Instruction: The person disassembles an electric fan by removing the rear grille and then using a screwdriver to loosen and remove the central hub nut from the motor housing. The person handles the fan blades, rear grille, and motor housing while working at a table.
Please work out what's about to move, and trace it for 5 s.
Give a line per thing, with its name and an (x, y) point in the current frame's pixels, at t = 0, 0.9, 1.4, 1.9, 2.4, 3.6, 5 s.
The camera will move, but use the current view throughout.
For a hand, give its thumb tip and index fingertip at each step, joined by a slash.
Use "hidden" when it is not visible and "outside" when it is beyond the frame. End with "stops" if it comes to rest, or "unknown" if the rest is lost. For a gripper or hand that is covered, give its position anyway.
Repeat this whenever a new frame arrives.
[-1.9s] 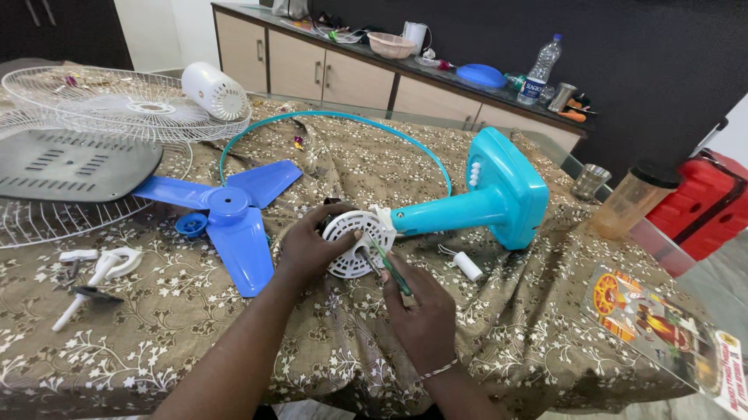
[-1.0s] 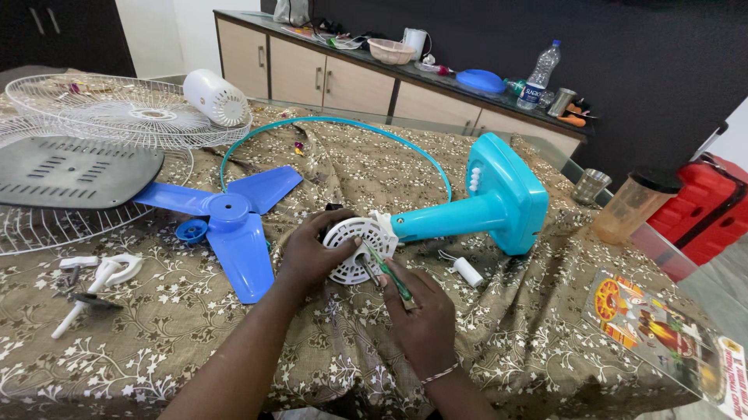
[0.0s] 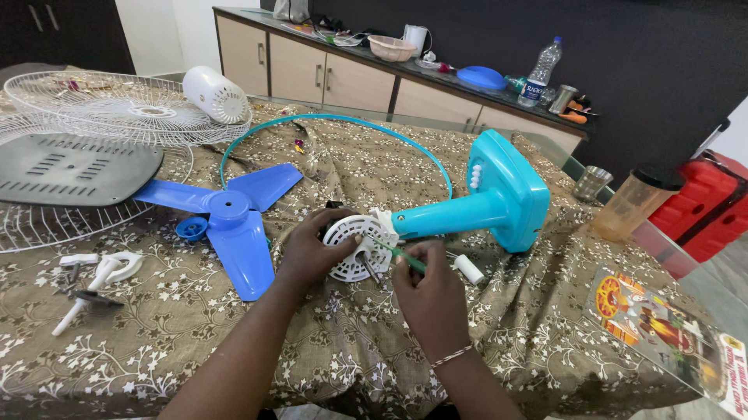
green-handled screwdriver: (401, 255) (402, 258) (402, 256) (396, 252) (396, 252) (388, 257) (378, 259)
right hand: (396, 258)/(412, 257) (399, 261)/(403, 253) (399, 254)/(403, 252) (392, 246)/(396, 249) (385, 249)/(399, 251) (379, 252)/(395, 272) (375, 254)/(381, 265)

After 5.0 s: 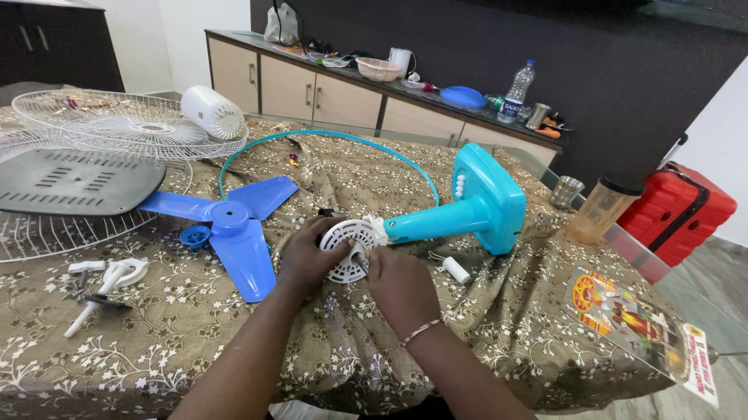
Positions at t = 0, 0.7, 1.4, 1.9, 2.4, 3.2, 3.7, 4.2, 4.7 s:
right hand: (370, 253)/(374, 263) (375, 261)/(379, 256) (372, 261)/(378, 259) (374, 258)/(379, 259) (377, 261)/(386, 258) (374, 264)/(378, 256) (375, 268)/(386, 262) (376, 253)/(379, 263) (380, 256)/(388, 263)

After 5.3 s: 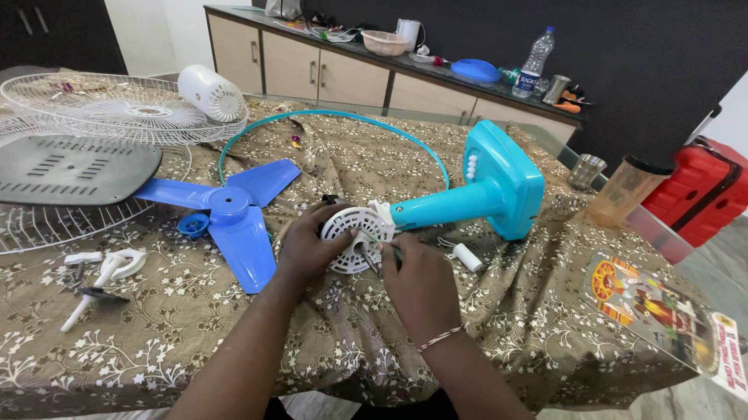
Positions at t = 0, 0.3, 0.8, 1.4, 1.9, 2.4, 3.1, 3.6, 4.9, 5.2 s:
green-handled screwdriver: (389, 247) (389, 256) (387, 250) (389, 250) (382, 244) (384, 241) (389, 254) (417, 244) (399, 225) (400, 224)
left hand: (355, 234)/(350, 207) (354, 235)/(349, 205) (353, 233)/(348, 208) (353, 233)/(347, 208) (354, 232)/(346, 207) (353, 233)/(346, 207) (349, 217)/(348, 207) (335, 242)/(347, 206) (349, 250)/(341, 203) (349, 252)/(340, 203)
right hand: (384, 249)/(394, 258) (379, 254)/(397, 256) (377, 242)/(386, 254) (384, 255)/(398, 255) (392, 244)/(378, 264) (384, 250)/(392, 244) (380, 255)/(391, 250) (399, 247)/(404, 236) (386, 230)/(384, 223) (388, 227)/(385, 223)

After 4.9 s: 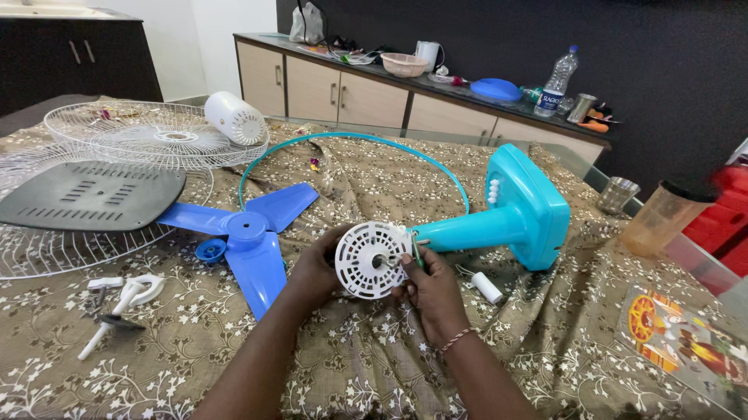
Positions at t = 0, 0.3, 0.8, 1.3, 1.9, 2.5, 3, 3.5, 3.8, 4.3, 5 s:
green-handled screwdriver: (417, 253) (419, 252) (421, 252) (425, 251) (430, 257) (431, 258) (429, 258) (435, 258) (438, 253) (405, 255) (406, 252)
left hand: (365, 279)/(357, 229) (365, 281)/(356, 229) (363, 269)/(356, 227) (326, 232)/(352, 227) (361, 256)/(360, 229) (362, 253)/(359, 229) (361, 252)/(357, 230) stops
right hand: (404, 258)/(402, 251) (406, 256)/(403, 251) (406, 257)/(405, 245) (406, 257)/(408, 245) (405, 264)/(409, 257) (406, 264)/(410, 259) (405, 264)/(405, 258) (425, 260)/(438, 249) (421, 251)/(436, 241) (386, 252)/(393, 245) (386, 250)/(393, 243)

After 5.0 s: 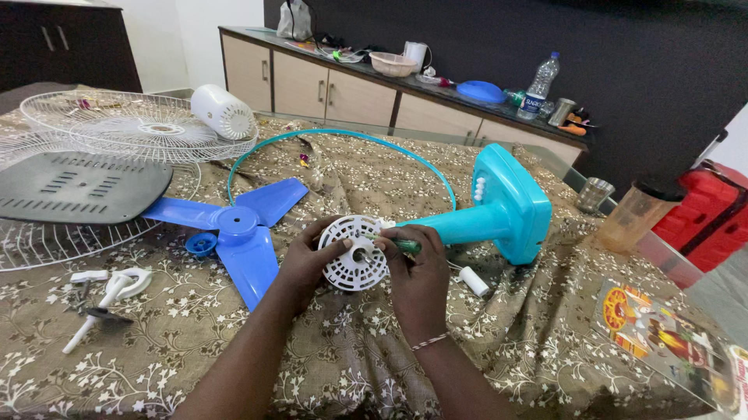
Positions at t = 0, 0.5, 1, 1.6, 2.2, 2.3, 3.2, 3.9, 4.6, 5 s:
green-handled screwdriver: (399, 244) (380, 235) (404, 227) (399, 229) (389, 231) (383, 232) (379, 234) (385, 231) (378, 229) (369, 231)
right hand: (379, 242)/(385, 236) (370, 241)/(376, 232) (391, 229)/(406, 204) (386, 232)/(397, 209) (379, 235)/(389, 203) (372, 239)/(384, 203) (371, 239)/(374, 200) (397, 233)/(396, 201) (385, 241)/(380, 201) (377, 244)/(370, 207)

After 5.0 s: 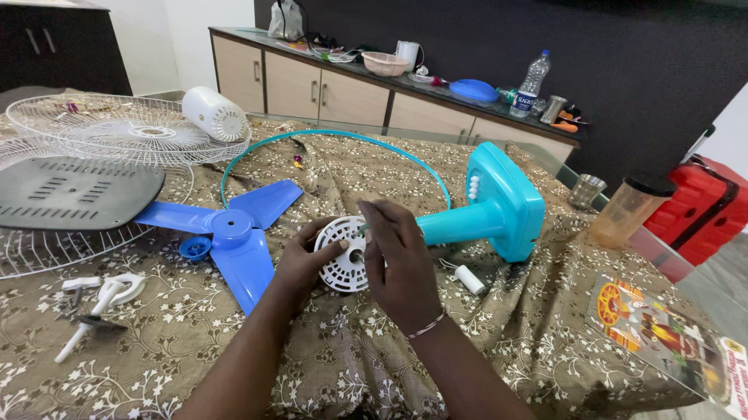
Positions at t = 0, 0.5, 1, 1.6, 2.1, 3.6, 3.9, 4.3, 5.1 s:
green-handled screwdriver: (362, 231) hidden hidden (369, 236) (371, 236) hidden (378, 251) stops
right hand: (371, 243)/(363, 207) (364, 242)/(355, 213) (363, 240)/(354, 213) (364, 237)/(373, 226) (354, 235)/(380, 236) (373, 250)/(381, 252) (375, 257)/(388, 250) (372, 260)/(388, 267) (381, 265)/(391, 261)

